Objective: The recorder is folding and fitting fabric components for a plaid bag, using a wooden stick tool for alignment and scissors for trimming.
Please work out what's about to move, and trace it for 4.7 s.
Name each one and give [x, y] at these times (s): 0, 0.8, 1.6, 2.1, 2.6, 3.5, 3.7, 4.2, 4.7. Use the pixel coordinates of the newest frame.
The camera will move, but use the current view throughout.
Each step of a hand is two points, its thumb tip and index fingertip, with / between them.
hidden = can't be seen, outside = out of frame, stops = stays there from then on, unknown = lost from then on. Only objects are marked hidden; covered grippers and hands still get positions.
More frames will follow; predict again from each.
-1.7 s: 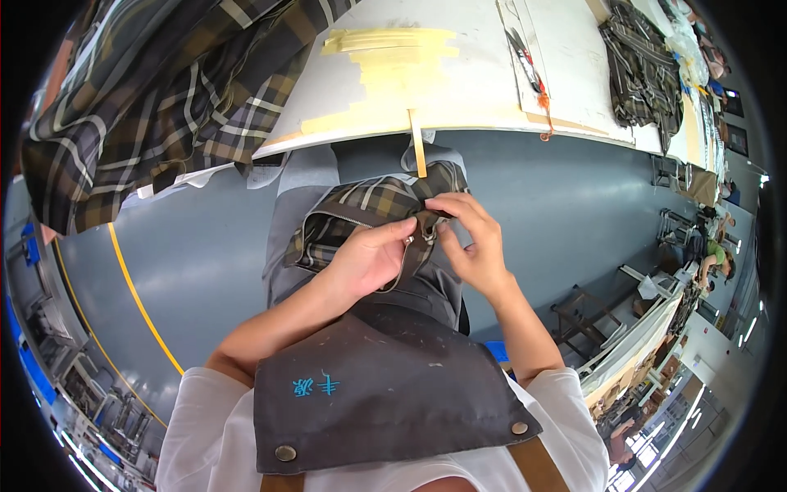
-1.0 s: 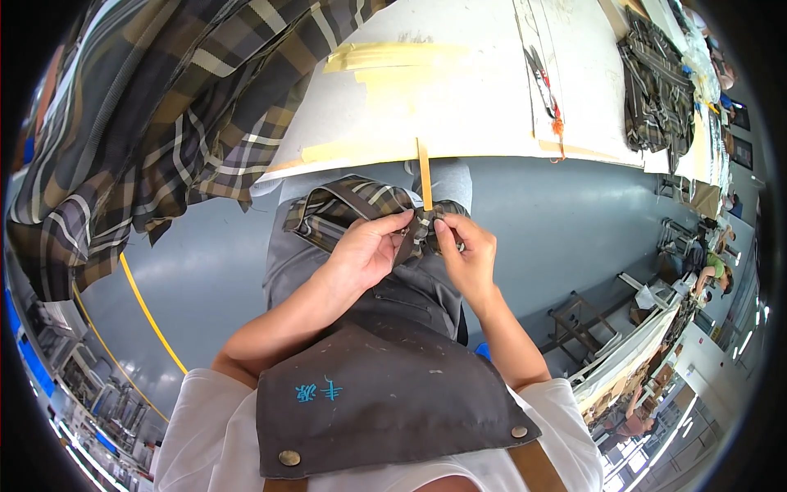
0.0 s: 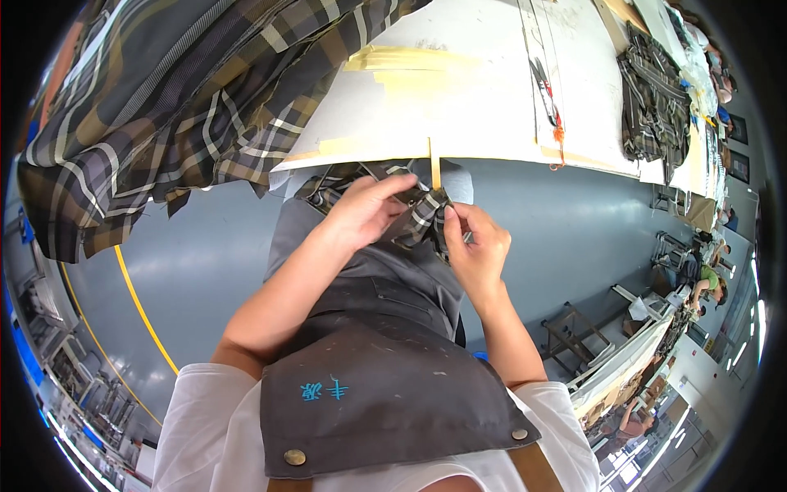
small plaid fabric bag piece: [412, 212] [415, 224] [429, 217] [428, 234] stops
red-handled thread snips with orange cord: [545, 91] [545, 91] [545, 91] [545, 91] [545, 91] [545, 91] [545, 91] [549, 100] [456, 212]
left hand: [410, 180]/[412, 180] [424, 182]/[428, 164] [426, 166]/[438, 169] [426, 170]/[437, 162] stops
right hand: [450, 210]/[451, 208] [443, 232]/[455, 234] [427, 225]/[443, 234] [442, 193]/[444, 199] [438, 180]/[439, 174] [442, 172]/[447, 167] [448, 170]/[451, 167] [539, 112]/[552, 108] [471, 197]/[445, 224]

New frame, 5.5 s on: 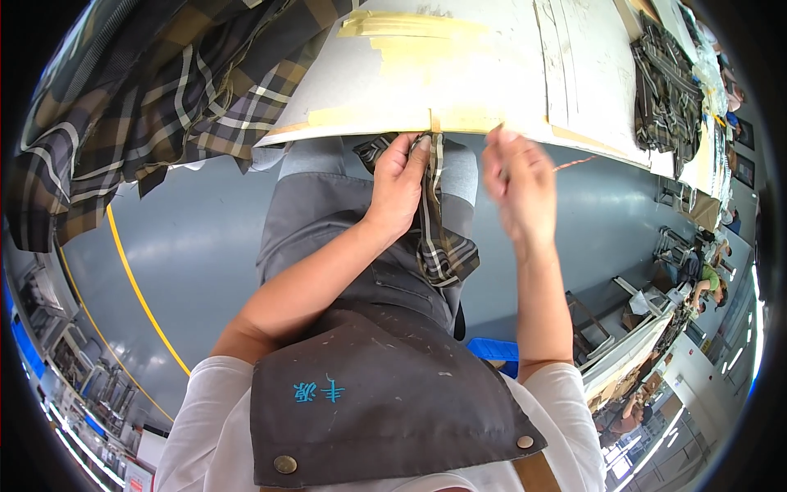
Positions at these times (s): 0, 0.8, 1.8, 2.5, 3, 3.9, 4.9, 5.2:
red-handled thread snips with orange cord: [500, 154] [535, 64] stops
right hand: [507, 129]/[488, 138] [456, 136]/[447, 146] [439, 138]/[440, 144] [448, 133]/[443, 141] [443, 140]/[444, 140] [430, 156]/[458, 135] [441, 179]/[452, 176] [441, 174]/[449, 171]

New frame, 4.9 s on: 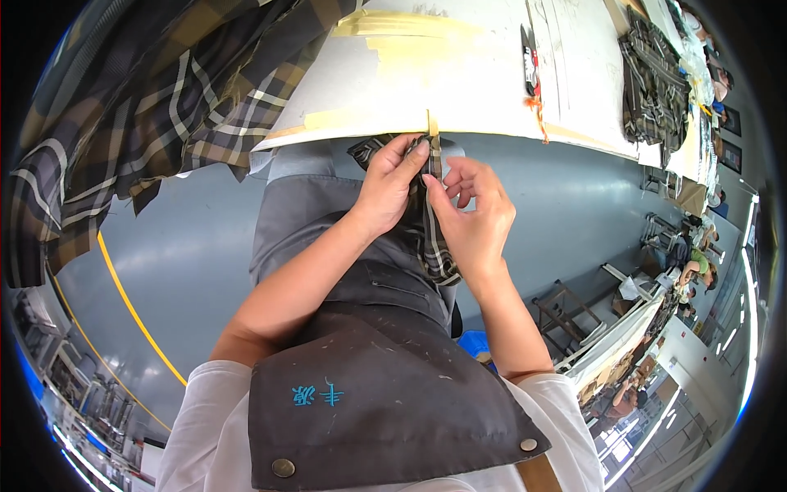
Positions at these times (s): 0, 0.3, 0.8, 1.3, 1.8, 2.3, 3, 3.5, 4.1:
left hand: [419, 143]/[432, 138] [424, 144]/[436, 137] [424, 143]/[435, 132] [431, 144]/[442, 134] [436, 146]/[447, 138] [433, 144]/[443, 137] [435, 143]/[444, 134] [429, 148]/[438, 137] [424, 143]/[435, 135]
right hand: [438, 178]/[449, 174] [438, 173]/[447, 170] [435, 149]/[450, 151] [436, 152]/[458, 151] [450, 147]/[453, 157] [469, 130]/[481, 140] [468, 134]/[464, 142] [424, 147]/[439, 145] [430, 166]/[442, 144]

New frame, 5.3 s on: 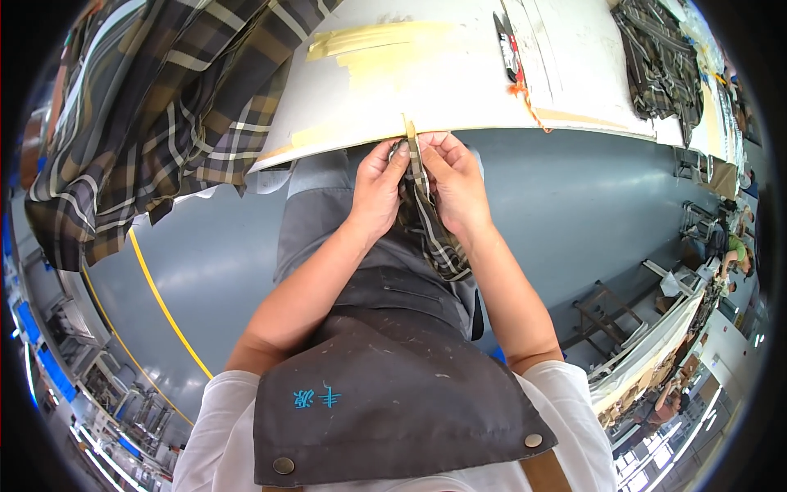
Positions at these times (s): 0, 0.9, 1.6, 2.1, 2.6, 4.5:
small plaid fabric bag piece: [424, 215] [419, 238] [424, 277] [464, 270] [475, 276] [606, 387]
left hand: [405, 149]/[415, 137] [400, 263]/[411, 250] [406, 339]/[411, 315] [450, 332]/[445, 306] [453, 313]/[461, 272] [458, 264]/[455, 237]
right hand: [424, 141]/[418, 141] [460, 270]/[459, 254] [477, 300]/[467, 281] [476, 283]/[468, 268] [481, 296]/[486, 283] [655, 369]/[664, 330]

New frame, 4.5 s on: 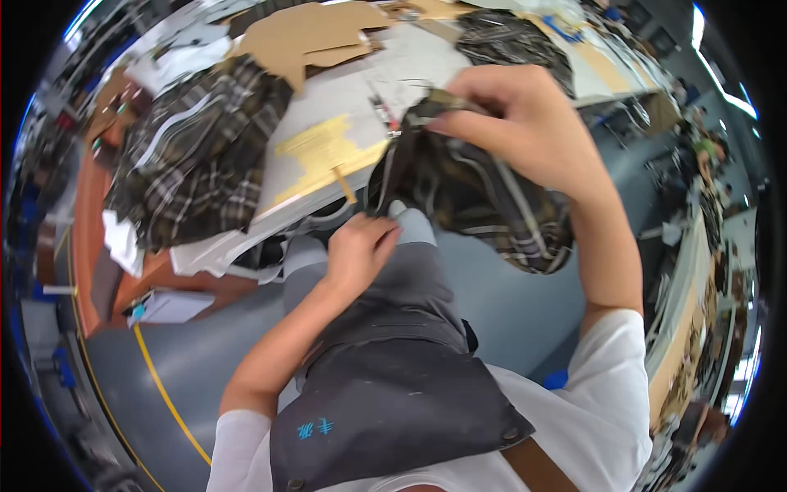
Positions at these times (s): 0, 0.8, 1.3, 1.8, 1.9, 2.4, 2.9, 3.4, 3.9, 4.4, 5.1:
small plaid fabric bag piece: [473, 184] [430, 269] [384, 260] [375, 242] [368, 241] [369, 234] [366, 242] [369, 234] [369, 232] [366, 229] [359, 222]
left hand: [399, 248]/[386, 228] [400, 328]/[400, 312] [354, 244]/[363, 210] [347, 227]/[363, 219] [350, 230]/[365, 224] [364, 242]/[370, 241] [380, 261]/[382, 250] [356, 221]/[362, 221] [355, 218]/[361, 219] [353, 217]/[359, 218] [349, 212]/[354, 210]
right hand: [439, 124]/[455, 122] [463, 135]/[461, 108] [413, 233]/[410, 217] [400, 229]/[397, 221] [390, 236]/[390, 229] [383, 244]/[384, 243] [400, 263]/[398, 257] [380, 222]/[382, 222] [382, 225]/[383, 226] [379, 222]/[380, 223] [373, 212]/[375, 206]

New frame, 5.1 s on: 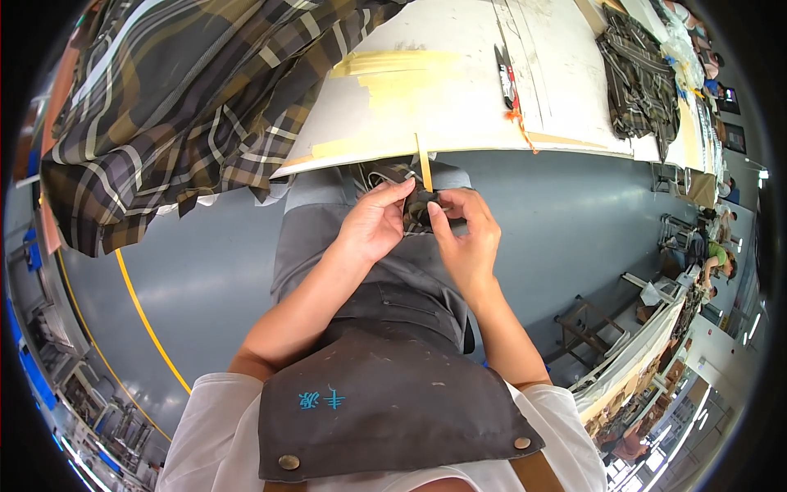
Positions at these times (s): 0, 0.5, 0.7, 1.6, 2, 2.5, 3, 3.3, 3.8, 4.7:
small plaid fabric bag piece: [416, 203] [419, 201] [421, 200] [424, 218] [428, 217] [418, 221] [425, 234] [429, 232] stops
red-handled thread snips with orange cord: [507, 77] [507, 77] [507, 77] [507, 77] [507, 77] [507, 77] [507, 77] [507, 77] [507, 77] [469, 188]
left hand: [405, 181]/[410, 177] [406, 171]/[415, 172] [409, 175]/[415, 169] [418, 171]/[432, 174] [412, 158]/[429, 166] [410, 162]/[421, 174] [410, 165]/[422, 161] stops
right hand: [440, 202]/[446, 197] [435, 203]/[442, 186] [439, 211]/[445, 196] [441, 231]/[448, 231] [439, 240]/[455, 249] [416, 254]/[429, 257] [420, 183]/[432, 178] [423, 171]/[427, 172] [426, 179]/[430, 169] [482, 164]/[459, 190]

